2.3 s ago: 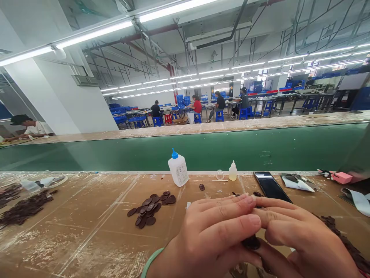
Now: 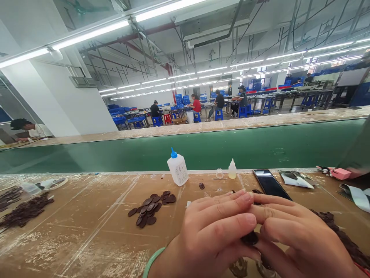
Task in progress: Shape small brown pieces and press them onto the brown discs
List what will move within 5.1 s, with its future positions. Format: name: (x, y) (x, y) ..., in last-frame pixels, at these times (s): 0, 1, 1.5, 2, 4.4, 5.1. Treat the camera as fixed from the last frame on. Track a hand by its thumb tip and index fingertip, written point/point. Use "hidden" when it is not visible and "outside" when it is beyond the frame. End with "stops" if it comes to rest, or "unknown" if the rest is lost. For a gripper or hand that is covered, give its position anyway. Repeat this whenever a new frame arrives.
brown figurine on disc base: (250, 237) (250, 237) (250, 235) (238, 220) hidden hidden
flat brown disc: hidden hidden hidden hidden (174, 195) (181, 194)
left hand: (268, 263)/(264, 224) (269, 261)/(267, 223) (272, 266)/(267, 227) (261, 261)/(248, 196) (174, 192)/(174, 195) (181, 192)/(181, 194)
right hand: (253, 227)/(259, 255) (252, 225)/(259, 252) (253, 224)/(255, 247) (254, 219)/(244, 226) (319, 217)/(311, 217) (305, 240)/(293, 235)

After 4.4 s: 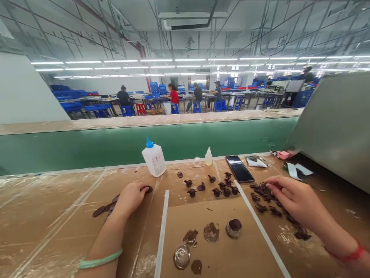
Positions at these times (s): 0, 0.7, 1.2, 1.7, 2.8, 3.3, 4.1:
flat brown disc: (149, 189) (157, 186) (165, 185) (164, 186) (151, 277) outside outside
small brown figurine piece: hidden hidden (266, 201) (266, 210) (239, 228) stops
left hand: (149, 186)/(150, 189) (157, 183)/(157, 186) (165, 181)/(160, 188) (164, 183)/(163, 182) outside/(152, 260) outside/(149, 262) outside/(148, 263)
right hand: (269, 187)/(264, 188) (260, 207)/(252, 206) (269, 197)/(265, 200) (269, 212)/(260, 204) (243, 230)/(244, 229) (240, 234)/(241, 232) (240, 232)/(239, 228)

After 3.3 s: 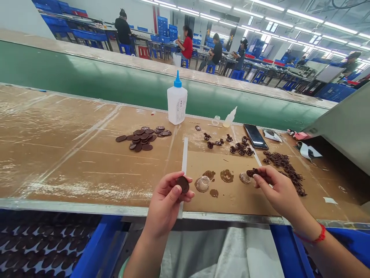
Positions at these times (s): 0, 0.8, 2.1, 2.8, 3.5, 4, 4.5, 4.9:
flat brown disc: (182, 185) (182, 186) (182, 185) (181, 185) (213, 211) (266, 245) (279, 245) (283, 243)
small brown figurine piece: (252, 173) (251, 173) (252, 172) (251, 172) (272, 182) (290, 210) (290, 235) (289, 233)
left hand: (181, 186)/(181, 175) (181, 186)/(182, 175) (181, 186)/(182, 175) (181, 186)/(181, 176) (216, 225)/(208, 195) (281, 274)/(261, 222) outside/(272, 221) (296, 276)/(274, 219)
right hand: (255, 176)/(254, 175) (255, 174)/(252, 173) (255, 172)/(257, 173) (252, 175)/(252, 174) (274, 181)/(262, 186) (293, 210)/(268, 207) (292, 233)/(275, 228) (291, 233)/(276, 223)

